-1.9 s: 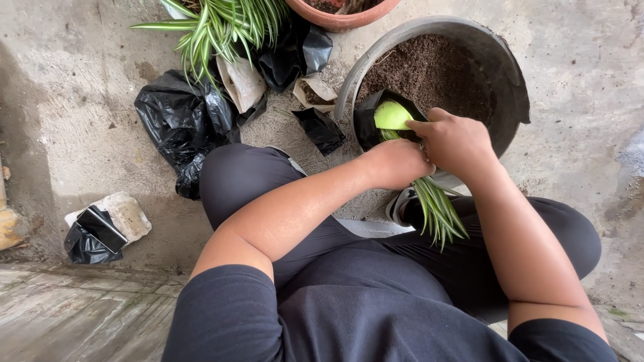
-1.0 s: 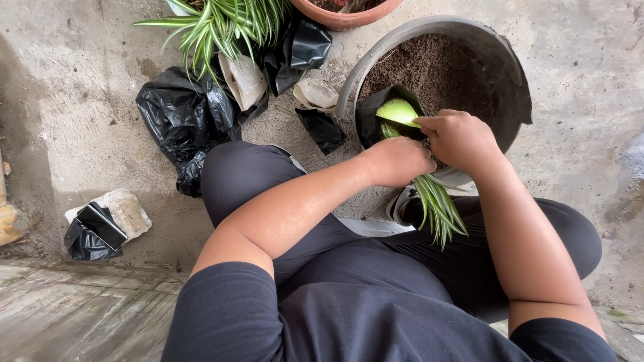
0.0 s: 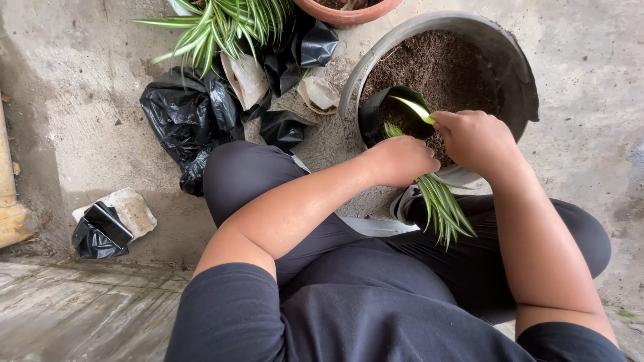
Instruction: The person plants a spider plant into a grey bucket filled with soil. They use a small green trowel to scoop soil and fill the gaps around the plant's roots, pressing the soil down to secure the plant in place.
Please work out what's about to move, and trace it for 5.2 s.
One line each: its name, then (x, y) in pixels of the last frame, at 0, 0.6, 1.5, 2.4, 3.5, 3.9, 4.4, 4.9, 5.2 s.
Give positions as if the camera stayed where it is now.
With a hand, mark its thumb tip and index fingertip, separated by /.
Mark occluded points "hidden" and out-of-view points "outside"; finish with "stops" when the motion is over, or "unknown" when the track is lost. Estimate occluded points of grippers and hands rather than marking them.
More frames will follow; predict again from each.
small green trowel: (420, 112) (421, 118) (422, 128) (418, 137) (428, 128) (420, 126) (444, 129) (412, 121) (412, 115)
small spider plant: (435, 192) (443, 126) (449, 84) (452, 85) (454, 87) (455, 90) (446, 157) (445, 185) (444, 187)
left hand: (412, 162)/(421, 169) (414, 118)/(433, 116) (420, 95)/(426, 99) (422, 94)/(423, 99) (423, 95)/(423, 102) (423, 96)/(421, 104) (417, 137)/(429, 137) (421, 153)/(427, 161) (425, 155)/(428, 165)
right hand: (442, 127)/(434, 116) (447, 123)/(447, 130) (440, 135)/(438, 127) (437, 138)/(448, 147) (445, 133)/(450, 125) (435, 131)/(439, 126) (464, 139)/(458, 127) (450, 123)/(437, 129) (454, 122)/(440, 130)

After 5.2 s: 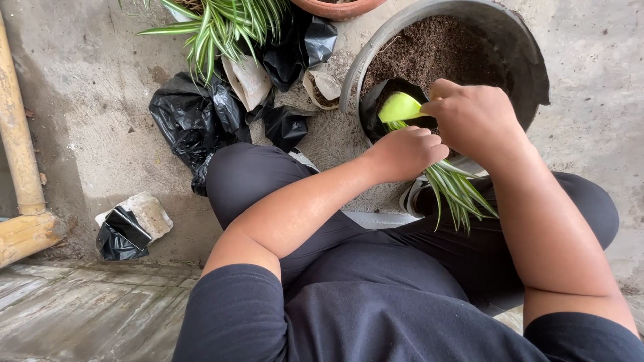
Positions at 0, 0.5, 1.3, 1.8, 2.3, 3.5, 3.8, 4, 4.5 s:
small green trowel: (406, 108) (399, 108) (407, 105) (497, 81) (477, 79) (478, 91) (462, 100) (437, 107) (406, 109)
right hand: (450, 111)/(437, 121) (442, 107)/(415, 115) (444, 118)/(430, 113) (518, 98)/(514, 97) (488, 104)/(492, 102) (501, 109)/(483, 114) (493, 120)/(473, 122) (463, 129)/(449, 129) (436, 132)/(428, 116)

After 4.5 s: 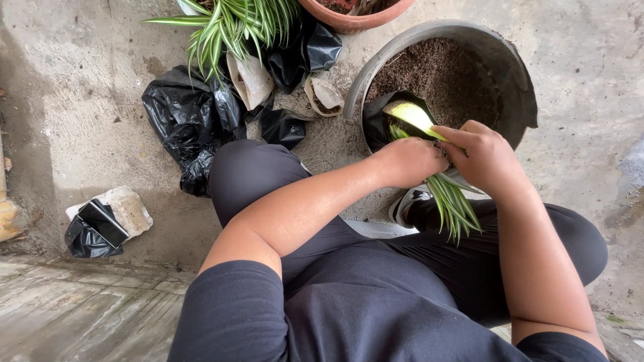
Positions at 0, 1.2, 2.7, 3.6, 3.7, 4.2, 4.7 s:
small green trowel: (419, 120) (421, 125) (411, 124) (428, 114) (430, 116) (437, 124) (435, 131)
small spider plant: (444, 192) (445, 192) (444, 194) (443, 186) (449, 175) (458, 96) (454, 94)
left hand: (424, 162)/(431, 167) (428, 170)/(427, 170) (422, 166)/(428, 172) (420, 168)/(423, 168) (415, 154)/(428, 154) (432, 100)/(424, 112) (432, 99)/(417, 112)
right hand: (446, 144)/(439, 128) (451, 142)/(441, 132) (434, 140)/(424, 132) (453, 129)/(445, 124) (457, 130)/(447, 127) (454, 132)/(461, 141) (456, 133)/(464, 157)

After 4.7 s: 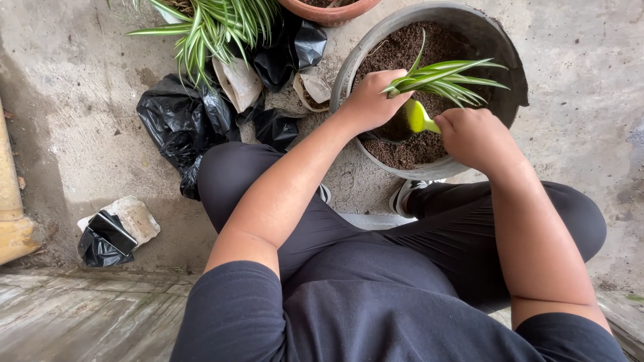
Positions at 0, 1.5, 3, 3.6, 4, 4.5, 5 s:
small green trowel: (422, 119) (397, 135) (400, 107) (400, 109) (400, 103) stops
small spider plant: (435, 78) (441, 77) (436, 176) (443, 174) (439, 174) stops
left hand: (413, 86)/(399, 100) (410, 89)/(405, 95) (419, 157)/(422, 149) (415, 159)/(421, 151) stops
right hand: (443, 118)/(453, 143) (413, 148)/(419, 148) (429, 123)/(426, 105) (423, 112)/(420, 103) (422, 109)/(422, 102) stops

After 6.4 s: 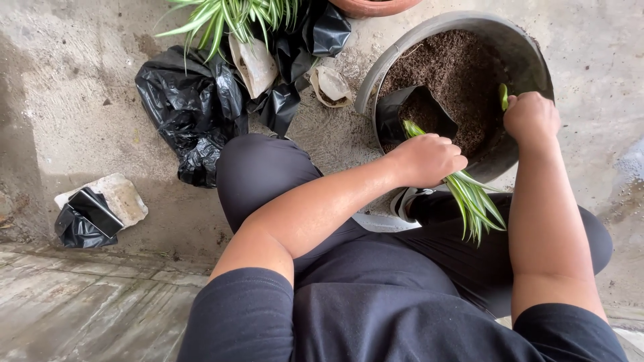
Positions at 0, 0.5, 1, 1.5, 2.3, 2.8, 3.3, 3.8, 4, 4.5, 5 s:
small green trowel: (503, 98) (490, 101) (475, 95) (482, 106) (485, 111) (469, 102) (478, 99) (494, 99) (482, 106) (456, 122) (445, 132)
left hand: (450, 165)/(447, 167) (447, 168)/(446, 167) (450, 165)/(449, 169) (448, 165)/(445, 168) (446, 165)/(442, 168) (445, 167)/(447, 166) (443, 167)/(444, 167) (438, 162)/(444, 165) (436, 165)/(442, 166) (434, 165)/(442, 166) (433, 170)/(439, 170)
right hand: (515, 98)/(519, 114) (500, 104)/(500, 115) (479, 98)/(480, 112) (506, 112)/(497, 136) (500, 128)/(501, 135) (482, 117)/(477, 124) (493, 116)/(481, 125) (509, 121)/(498, 130) (503, 129)/(491, 139) (482, 144)/(478, 132) (479, 150)/(470, 138)

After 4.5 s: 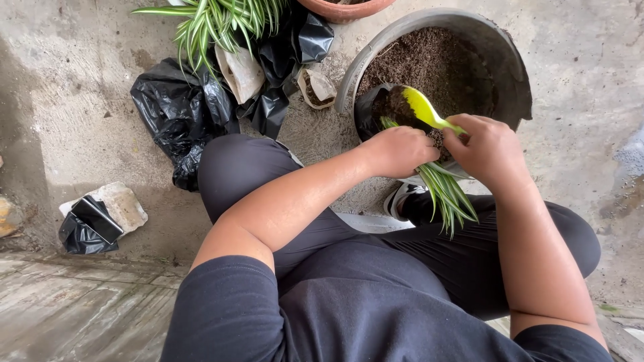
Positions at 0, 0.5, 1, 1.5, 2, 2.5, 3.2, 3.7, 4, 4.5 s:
small green trowel: (429, 113) (417, 123) (427, 74) (418, 88) (400, 115) (401, 110) (409, 117) (416, 117) (422, 111) (421, 107)
small spider plant: (439, 182) (435, 185) (434, 187) (436, 187) (434, 186) (431, 189) (429, 190) (430, 189) (430, 189) (436, 168)
left hand: (413, 157)/(422, 159) (412, 162)/(419, 162) (421, 166)/(420, 166) (414, 166)/(421, 165) (409, 165)/(418, 164) (409, 166)/(416, 166) (407, 168)/(416, 166) (406, 168)/(416, 166) (406, 169)/(416, 165) (406, 143)/(423, 143)
right hand: (455, 133)/(450, 121) (451, 138)/(441, 127) (451, 94)/(448, 84) (452, 101)/(443, 91) (426, 127)/(419, 122) (427, 123)/(420, 120) (430, 136)/(425, 125) (441, 132)/(433, 126) (446, 129)/(437, 124) (444, 122)/(438, 113)

